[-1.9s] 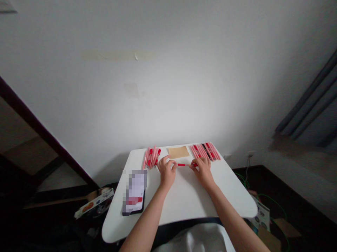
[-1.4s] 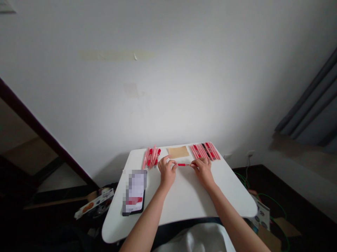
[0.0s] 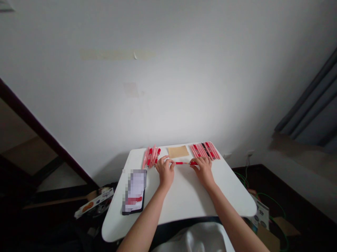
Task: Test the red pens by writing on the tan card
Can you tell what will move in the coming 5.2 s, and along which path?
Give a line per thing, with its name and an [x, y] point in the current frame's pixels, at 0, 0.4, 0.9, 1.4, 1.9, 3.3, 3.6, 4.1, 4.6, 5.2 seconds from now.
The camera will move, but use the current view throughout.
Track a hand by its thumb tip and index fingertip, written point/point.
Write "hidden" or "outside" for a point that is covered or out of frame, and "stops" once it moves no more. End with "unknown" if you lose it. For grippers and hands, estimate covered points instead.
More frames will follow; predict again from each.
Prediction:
red pen: [183, 163] [183, 164] [184, 163] [184, 163] [184, 164] [192, 162] [202, 163] stops
left hand: [173, 163]/[173, 164] [174, 164]/[174, 164] [175, 164]/[175, 164] [175, 163]/[175, 164] [174, 163]/[175, 164] [182, 167]/[181, 166] [182, 170]/[182, 166] [183, 173]/[185, 167] stops
right hand: [192, 164]/[191, 163] [193, 162]/[191, 164] [193, 162]/[191, 162] [193, 162]/[192, 159] [193, 162]/[192, 163] [200, 158]/[199, 159] [214, 155]/[208, 158] [214, 156]/[208, 162] stops

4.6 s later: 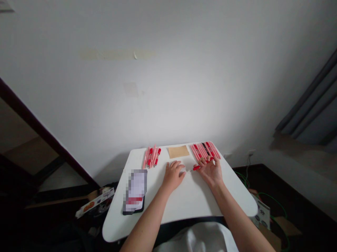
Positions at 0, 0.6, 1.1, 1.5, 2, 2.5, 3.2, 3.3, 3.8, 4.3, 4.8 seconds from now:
red pen: [203, 164] [203, 164] [203, 164] [202, 163] [202, 161] [200, 160] [190, 156] stops
tan card: [178, 151] [178, 151] [178, 151] [178, 151] [179, 152] [182, 162] [183, 165] stops
left hand: [184, 173]/[186, 167] [184, 173]/[185, 167] [184, 173]/[185, 167] [182, 171]/[182, 165] [179, 167]/[177, 160] [175, 168]/[177, 167] [177, 169]/[178, 165] stops
right hand: [214, 156]/[208, 162] [215, 155]/[207, 161] [214, 155]/[206, 161] [210, 156]/[206, 156] [207, 156]/[203, 155] [198, 159]/[199, 157] [185, 158]/[183, 156] [184, 158]/[182, 157] [184, 162]/[183, 160] stops

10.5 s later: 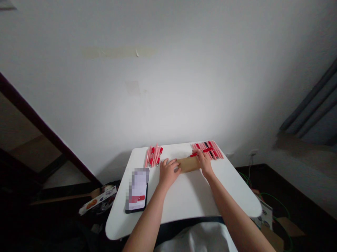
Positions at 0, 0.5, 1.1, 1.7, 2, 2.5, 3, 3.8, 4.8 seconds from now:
red pen: [201, 152] [204, 154] [203, 157] [202, 155] [201, 154] [201, 152] [207, 147] [208, 149] [209, 149]
right hand: [197, 150]/[193, 153] [213, 147]/[205, 152] [214, 148]/[207, 158] [206, 149]/[200, 151] [202, 152]/[199, 149] [201, 151]/[201, 148] [205, 149]/[205, 147] [210, 148]/[208, 149] [195, 158]/[192, 157]

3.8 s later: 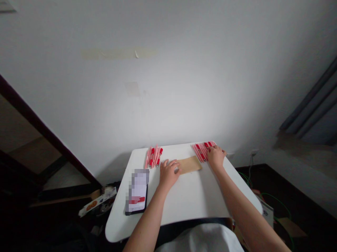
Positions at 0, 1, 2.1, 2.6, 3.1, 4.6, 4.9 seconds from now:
tan card: [188, 165] [187, 165] [180, 154] [179, 151] stops
red pen: [160, 157] [160, 157] [160, 157] [160, 157] [160, 157] [164, 157] [170, 154]
left hand: [180, 170]/[181, 164] [179, 169]/[180, 164] [174, 166]/[175, 161] [174, 166]/[174, 162] [172, 166]/[173, 162] [163, 163]/[164, 160] [166, 162]/[167, 158]
right hand: [210, 149]/[208, 150] [195, 159]/[192, 157] [183, 156]/[181, 157] [182, 153]/[181, 154] [187, 160]/[183, 160] [193, 162]/[188, 162] [193, 161]/[188, 160]

